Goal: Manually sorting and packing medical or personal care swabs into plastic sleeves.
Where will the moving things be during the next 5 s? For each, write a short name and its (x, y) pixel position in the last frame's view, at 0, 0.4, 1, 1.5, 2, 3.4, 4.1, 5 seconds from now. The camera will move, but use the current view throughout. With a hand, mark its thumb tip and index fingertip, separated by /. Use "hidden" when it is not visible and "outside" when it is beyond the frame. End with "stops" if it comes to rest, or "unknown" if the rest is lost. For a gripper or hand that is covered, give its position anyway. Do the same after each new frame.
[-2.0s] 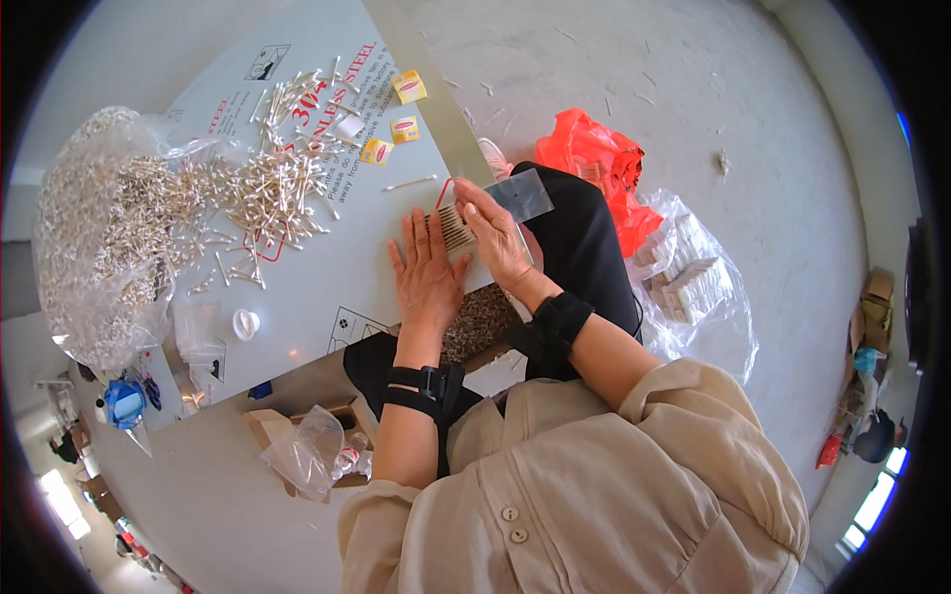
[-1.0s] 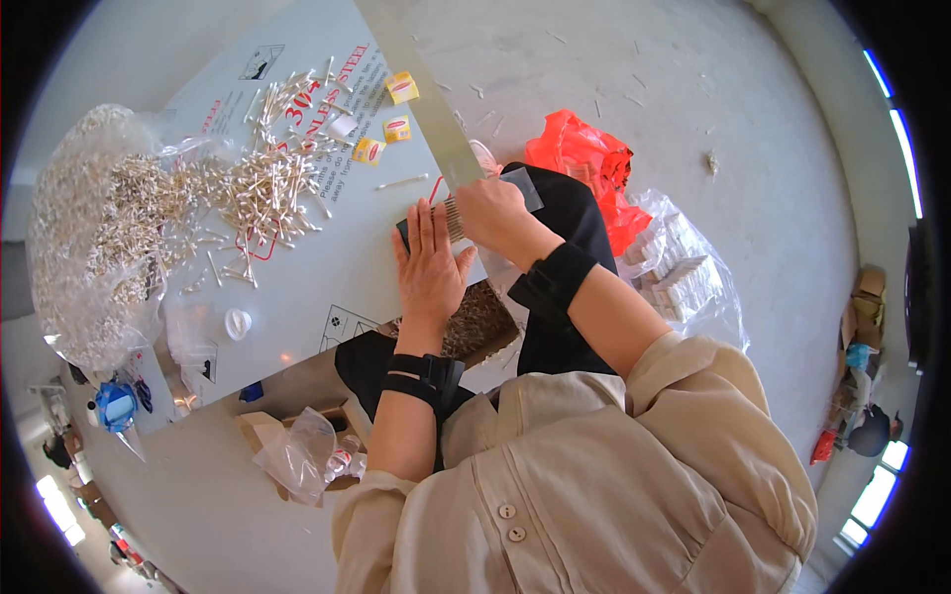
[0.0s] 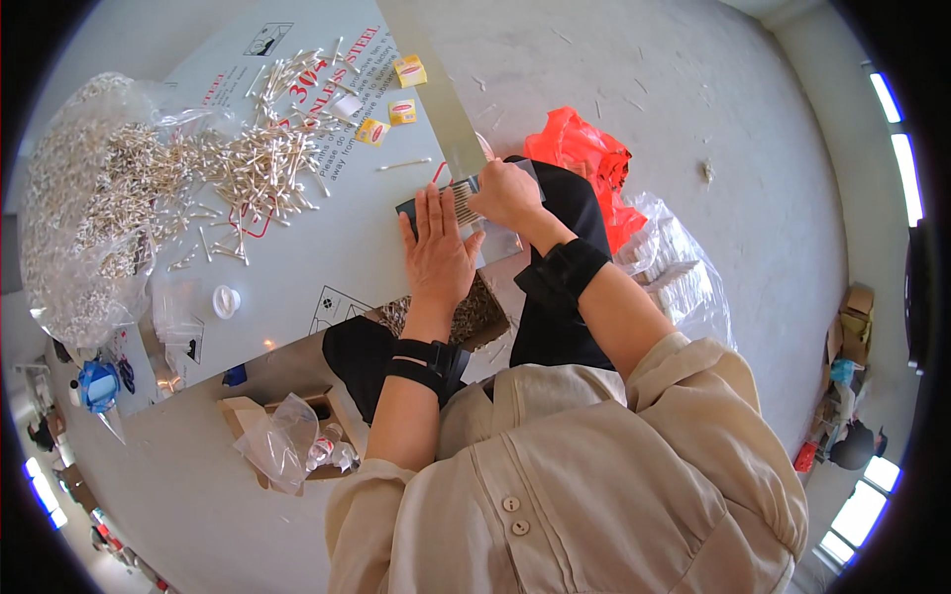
clear plastic sleeve: (519, 178) (521, 179) (518, 178) (512, 183) (512, 183) (497, 188) stops
left hand: (476, 233)/(445, 188) (485, 229)/(453, 183) (482, 223)/(457, 180) (439, 193)/(416, 165) (459, 206)/(454, 181) (451, 232)/(439, 191) (463, 246)/(421, 208) (426, 202)/(427, 195)
right hand: (480, 199)/(487, 191) (477, 198)/(485, 194) (475, 204)/(483, 201) (472, 207)/(482, 207) (472, 205)/(483, 206) (501, 180)/(499, 183) (482, 196)/(485, 191) (484, 189)/(483, 187)

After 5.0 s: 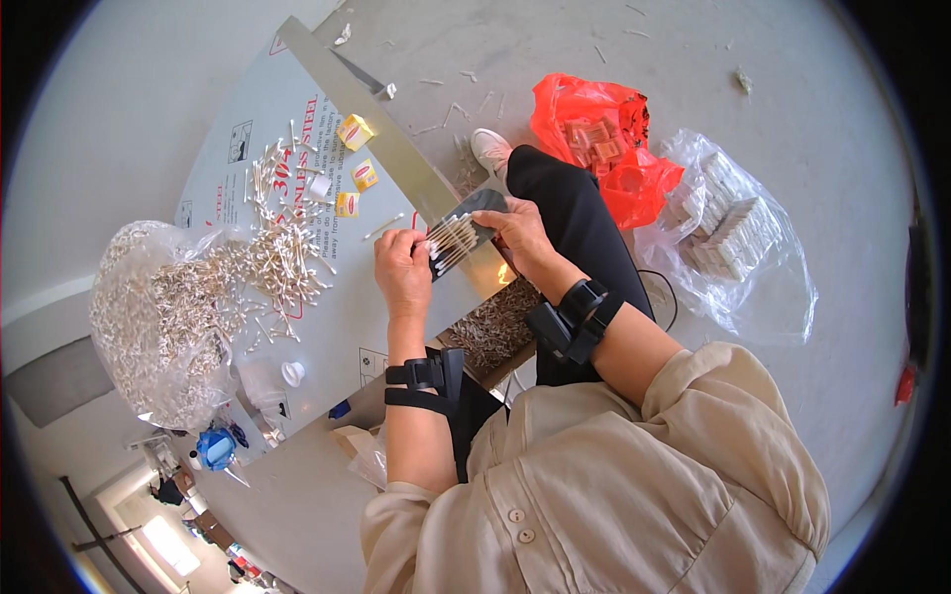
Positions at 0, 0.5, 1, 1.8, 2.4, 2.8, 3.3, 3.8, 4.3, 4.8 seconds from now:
left hand: (424, 245)/(421, 240) (439, 239)/(436, 237) (424, 233)/(424, 230) (432, 249)/(426, 249) (434, 249)/(424, 252) (447, 234)/(423, 240) (442, 262)/(430, 256) (431, 259)/(426, 252) (411, 242)/(384, 222) (446, 236)/(408, 212)

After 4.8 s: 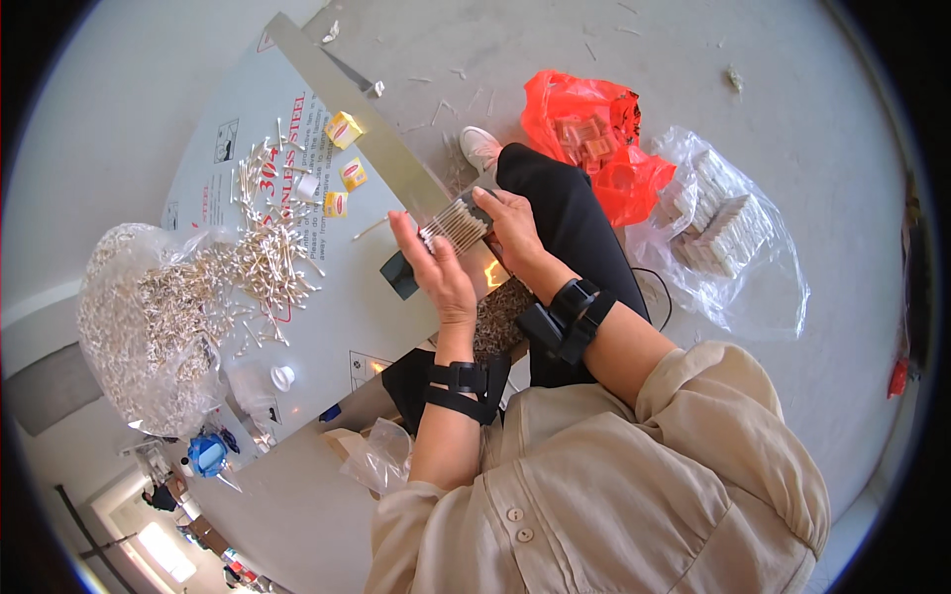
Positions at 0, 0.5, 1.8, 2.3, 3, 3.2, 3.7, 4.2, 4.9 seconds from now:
yellow paper label: (354, 174) (354, 174) (354, 174) (366, 168) (446, 243) (467, 281) (438, 248) (448, 228) (456, 220)
left hand: (438, 235)/(399, 211) (457, 247)/(411, 217) (430, 246)/(393, 225) (367, 174)/(350, 178) (442, 235)/(437, 238) (460, 273)/(459, 281) (431, 240)/(429, 253) (441, 226)/(443, 241) (444, 219)/(433, 234)
right hand: (470, 196)/(467, 208) (472, 192)/(470, 204) (492, 197)/(489, 218) (496, 190)/(486, 211) (457, 261)/(464, 243) (474, 282)/(485, 278) (480, 198)/(501, 177) (474, 202)/(491, 208) (477, 192)/(482, 205)

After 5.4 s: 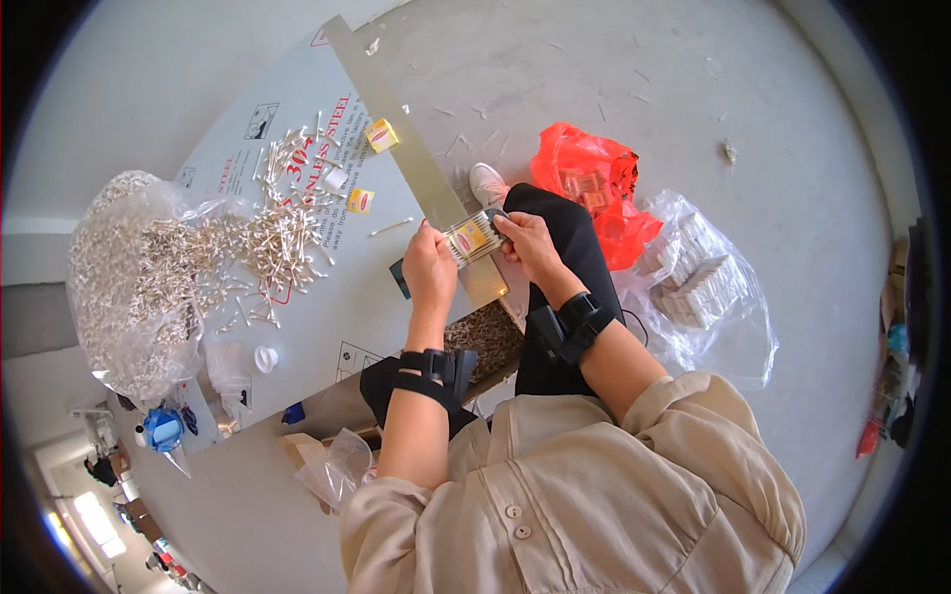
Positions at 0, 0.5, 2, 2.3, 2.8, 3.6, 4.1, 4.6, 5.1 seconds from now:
bunch of cotton swabs: hidden hidden hidden hidden hidden (335, 302) (357, 302) (343, 311) (335, 301)
left hand: (446, 242)/(442, 241) (474, 267)/(448, 232) (372, 294)/(340, 284) (304, 283)/(296, 271) (324, 293)/(310, 272) (362, 296)/(346, 268) (415, 305)/(378, 268) (367, 296)/(340, 280) (310, 272)/(303, 280)
right hand: (494, 216)/(494, 231) (501, 225)/(501, 234) (498, 274)/(518, 277) (381, 287)/(389, 272) (327, 275)/(331, 246) (398, 285)/(394, 283) (417, 292)/(403, 281) (401, 280)/(392, 259) (392, 270)/(391, 252)

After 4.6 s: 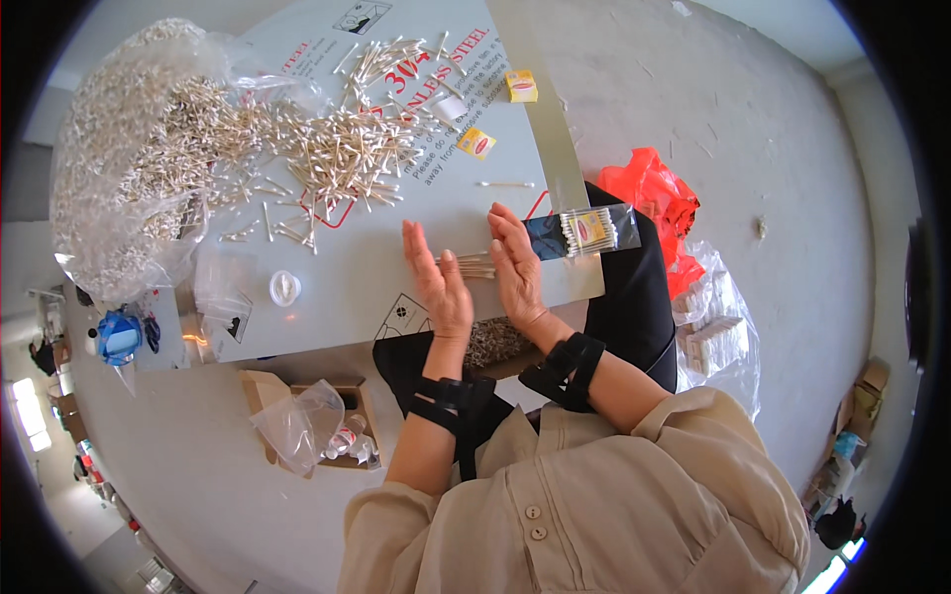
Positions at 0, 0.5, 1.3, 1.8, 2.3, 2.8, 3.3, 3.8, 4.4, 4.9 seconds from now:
bunch of cotton swabs: (474, 266) (466, 250) (466, 250) (466, 250) (466, 250) (494, 243) (487, 238) (497, 240) (484, 240) (482, 244)
left hand: (451, 251)/(415, 221) (373, 201)/(356, 207) (391, 211)/(375, 179) (404, 215)/(381, 187) (420, 209)/(419, 208) (498, 269)/(468, 213) (458, 231)/(455, 198) (464, 236)/(452, 205) (437, 266)/(435, 238) (425, 220)/(426, 208)
right hand: (492, 245)/(489, 219) (486, 231)/(488, 211) (394, 198)/(394, 185) (473, 227)/(477, 226) (484, 244)/(489, 241) (520, 240)/(522, 225) (513, 250)/(511, 237) (515, 246)/(517, 229) (478, 292)/(490, 278) (503, 284)/(503, 279)

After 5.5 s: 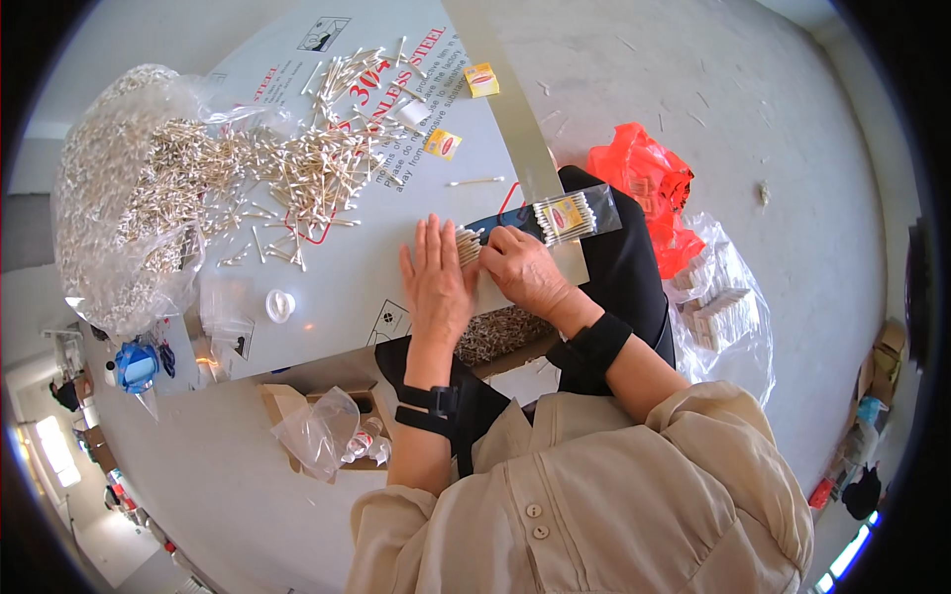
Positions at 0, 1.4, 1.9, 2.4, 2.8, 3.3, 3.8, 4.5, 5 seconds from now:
left hand: (470, 261)/(446, 221) (423, 233)/(419, 226) (445, 236)/(435, 224) (484, 255)/(449, 213) (489, 265)/(453, 210) (491, 288)/(449, 235) (495, 291)/(445, 232) (470, 252)/(419, 219) (430, 224)/(418, 195)
right hand: (491, 268)/(493, 264) (479, 231)/(475, 219) (475, 238)/(476, 237) (501, 202)/(493, 196) (501, 222)/(494, 208) (496, 244)/(491, 237) (499, 265)/(492, 250) (513, 212)/(499, 198) (494, 206)/(477, 190)

